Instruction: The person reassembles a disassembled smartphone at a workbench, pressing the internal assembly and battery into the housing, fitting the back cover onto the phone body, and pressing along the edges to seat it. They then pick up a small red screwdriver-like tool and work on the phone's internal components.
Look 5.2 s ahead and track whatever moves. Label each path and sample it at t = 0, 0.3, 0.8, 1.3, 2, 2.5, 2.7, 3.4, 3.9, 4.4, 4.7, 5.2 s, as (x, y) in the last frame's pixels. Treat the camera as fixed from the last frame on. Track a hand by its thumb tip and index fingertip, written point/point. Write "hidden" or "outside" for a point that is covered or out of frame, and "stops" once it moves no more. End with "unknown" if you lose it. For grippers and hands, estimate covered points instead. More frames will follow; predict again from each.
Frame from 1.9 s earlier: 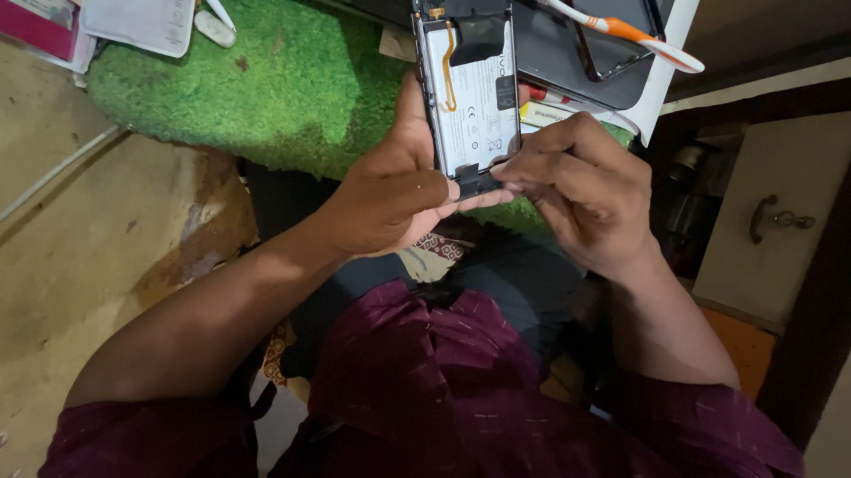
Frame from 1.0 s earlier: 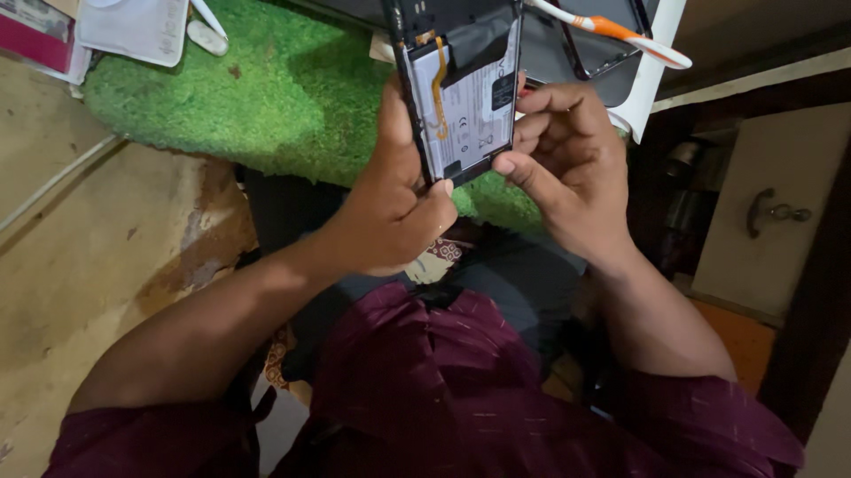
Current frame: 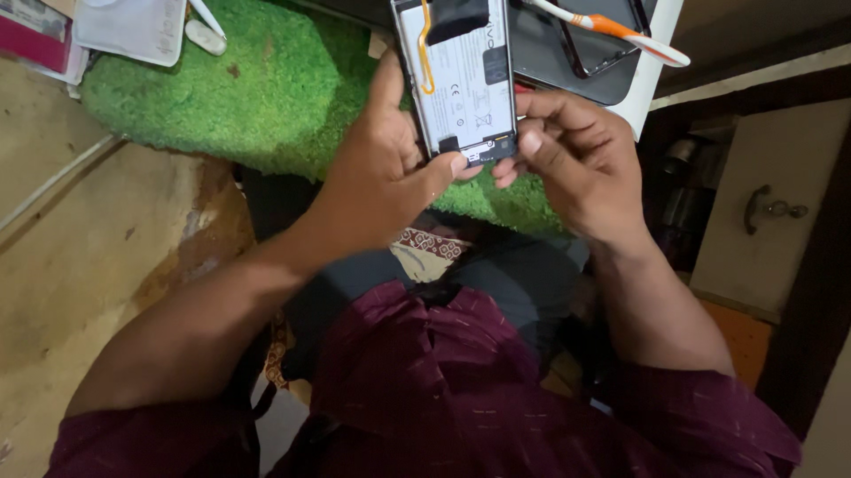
opened smartphone with exposed battery: (460, 56) (470, 64) (471, 57) (503, 62) (517, 72) (491, 40) (480, 34) (467, 29) (490, 59) (523, 99) (471, 141) (465, 147)
left hand: (455, 159)/(422, 31) (457, 170)/(435, 51) (455, 163)/(447, 50) (482, 166)/(483, 52) (496, 166)/(502, 64) (484, 142)/(480, 44) (475, 129)/(466, 37) (477, 141)/(463, 47) (478, 169)/(478, 66) (491, 196)/(500, 103) (462, 110)/(463, 78) (464, 116)/(455, 100)
right hand: (522, 138)/(504, 104) (511, 154)/(512, 121) (517, 146)/(516, 119) (553, 143)/(545, 135) (567, 154)/(561, 142) (592, 137)/(574, 106) (582, 161)/(587, 101) (576, 156)/(606, 107) (582, 141)/(613, 101) (543, 157)/(549, 108) (510, 191)/(510, 142) (501, 194)/(504, 150)

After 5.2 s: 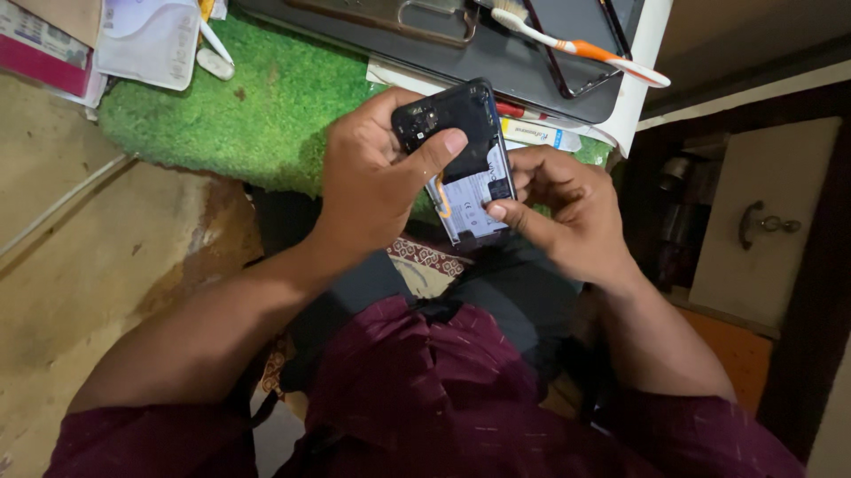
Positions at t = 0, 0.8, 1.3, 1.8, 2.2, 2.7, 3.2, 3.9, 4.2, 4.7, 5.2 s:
opened smartphone with exposed battery: (459, 166) (485, 162) (412, 74) (433, 104) (406, 164) (330, 133) (359, 129) (415, 139) (422, 129) (442, 128) (455, 133)
orange and white toothbrush: (585, 49) (585, 49) (585, 49) (585, 49) (574, 49) (450, 132) (431, 120) stops
red and black phone housing frame: (572, 29) (572, 29) (572, 29) (572, 29) (572, 29) (572, 29) (572, 29) (596, 6) (499, 58) (454, 128) (464, 126)
left hand: (457, 138)/(448, 122) (438, 146)/(464, 97) (350, 75)/(349, 31) (363, 90)/(374, 76) (348, 100)/(377, 114) (239, 79)/(327, 54) (267, 76)/(354, 43) (341, 97)/(362, 24) (360, 114)/(365, 17) (384, 91)/(390, 10) (405, 111)/(398, 12)
right hand: (495, 211)/(497, 169) (528, 195)/(522, 146) (573, 131)/(621, 81) (577, 111)/(619, 74) (589, 72)/(587, 41) (469, 140)/(466, 132) (555, 95)/(669, 12) (565, 92)/(703, 15) (524, 152)/(557, 135) (485, 219)/(446, 231) (541, 190)/(546, 131)

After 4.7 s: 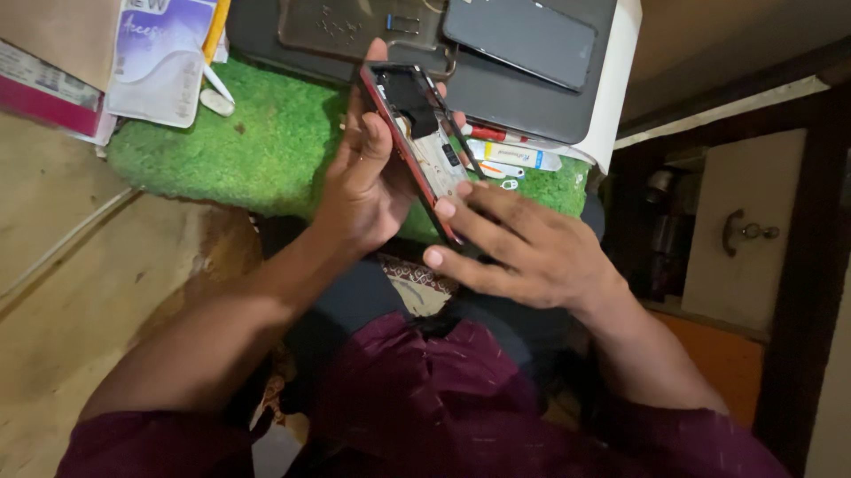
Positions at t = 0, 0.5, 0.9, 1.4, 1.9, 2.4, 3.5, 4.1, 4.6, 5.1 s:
opened smartphone with exposed battery: (425, 153) (438, 157) (443, 160) (444, 159) (453, 161) (491, 163) (491, 189) (489, 178) (492, 178) (494, 172)
red and black phone housing frame: (431, 154) (441, 151) (450, 152) (443, 154) (448, 153) (486, 132) (499, 179) (504, 172) (510, 181) (514, 174)
left hand: (370, 122)/(374, 50) (389, 139)/(382, 51) (413, 172)/(391, 62) (428, 188)/(399, 71) (434, 152)/(401, 81) (436, 142)/(460, 116) (467, 189)/(474, 170) (454, 184)/(460, 178) (461, 195)/(471, 194) (448, 182)/(454, 179)
right hand: (471, 236)/(432, 248) (521, 207)/(522, 153) (486, 262)/(488, 189) (489, 258)/(486, 190) (494, 215)/(501, 167) (544, 193)/(542, 161) (525, 200)/(533, 174) (550, 196)/(561, 171) (634, 150)/(618, 162) (580, 187)/(599, 155)

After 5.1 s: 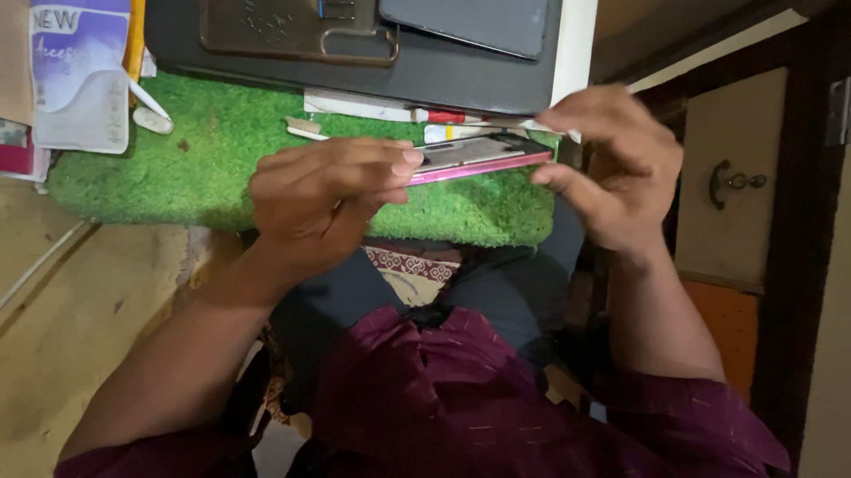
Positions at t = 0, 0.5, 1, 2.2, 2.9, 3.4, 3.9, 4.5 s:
opened smartphone with exposed battery: (445, 162) (452, 158) (442, 143) (474, 193) (456, 186) (450, 188) (442, 190) (445, 194)
red and black phone housing frame: (449, 171) (452, 158) (444, 129) (471, 219) (455, 212) (451, 215) (447, 220) (444, 219)
left hand: (399, 178)/(404, 176) (338, 132)/(363, 45) (372, 149)/(383, 111) (461, 245)/(450, 212) (444, 231)/(424, 218) (430, 235)/(410, 219) (417, 243)/(399, 231) (406, 235)/(386, 209)
right hand: (540, 166)/(556, 130) (536, 179)/(544, 191) (484, 210)/(523, 148) (483, 218)/(500, 197) (479, 214)/(500, 185) (511, 217)/(525, 192) (547, 228)/(545, 193) (558, 221)/(557, 198)

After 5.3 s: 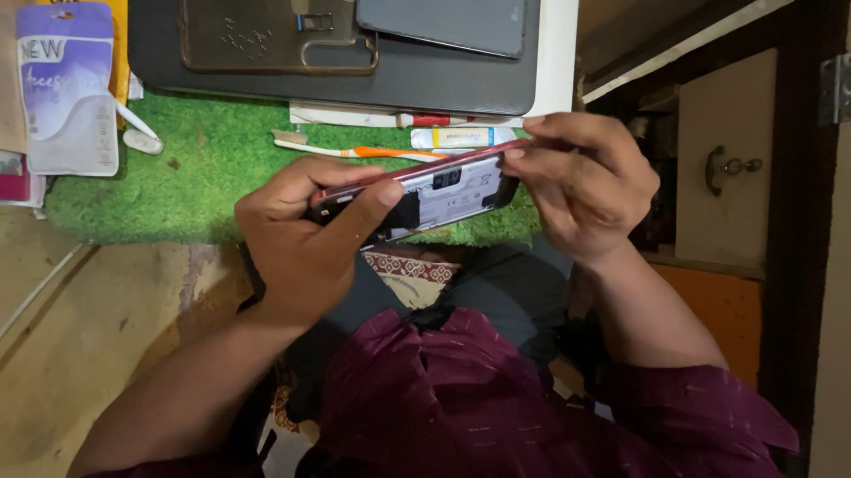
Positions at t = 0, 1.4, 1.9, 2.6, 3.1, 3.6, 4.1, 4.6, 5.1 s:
opened smartphone with exposed battery: (419, 200) (421, 194) (423, 198) (408, 182) (420, 186) (479, 218) (487, 184) (491, 185) (483, 158)
red and black phone housing frame: (419, 173) (421, 169) (423, 171) (408, 144) (420, 147) (486, 211) (487, 182) (491, 172) (487, 155)
left hand: (386, 187)/(376, 178) (393, 185)/(383, 179) (393, 181)/(384, 176) (359, 159)/(353, 156) (370, 162)/(368, 157) (432, 188)/(438, 155) (460, 195)/(460, 169) (471, 195)/(462, 147) (445, 183)/(439, 159)
right hand: (508, 157)/(517, 152) (509, 143)/(509, 148) (511, 154)/(521, 147) (562, 109)/(580, 117) (546, 151)/(520, 144) (529, 200)/(529, 173) (502, 192)/(509, 154) (522, 179)/(519, 153) (543, 144)/(556, 94)

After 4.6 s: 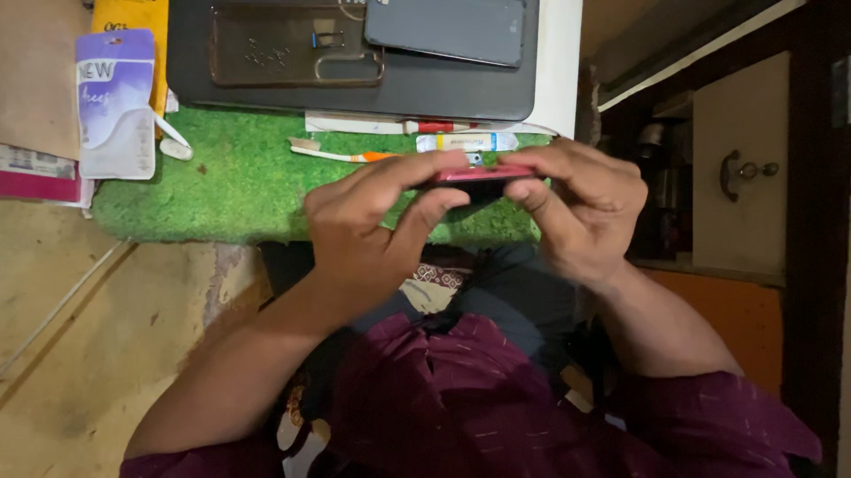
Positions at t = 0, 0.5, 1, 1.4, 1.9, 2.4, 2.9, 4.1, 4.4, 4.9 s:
opened smartphone with exposed battery: (485, 186) (477, 161) (462, 178) (446, 182) (449, 187) (443, 221) (457, 231) (447, 216) (444, 222) (447, 215)
red and black phone housing frame: (485, 174) (481, 158) (462, 176) (449, 175) (447, 171) (438, 194) (450, 200) (443, 185) stops
left hand: (464, 194)/(454, 149) (441, 184)/(434, 161) (449, 191)/(437, 161) (429, 188)/(416, 163) (418, 187)/(412, 153) (425, 202)/(424, 178) (441, 211)/(438, 185) (426, 200)/(423, 174) (430, 207)/(428, 186) (429, 199)/(427, 175)
right hand: (517, 181)/(515, 157) (535, 147)/(548, 101) (495, 182)/(500, 162) (502, 179)/(507, 159) (500, 174)/(505, 151) (473, 213)/(468, 185) (466, 222)/(465, 192) (476, 201)/(470, 184) (472, 205)/(463, 187) (477, 197)/(477, 182)

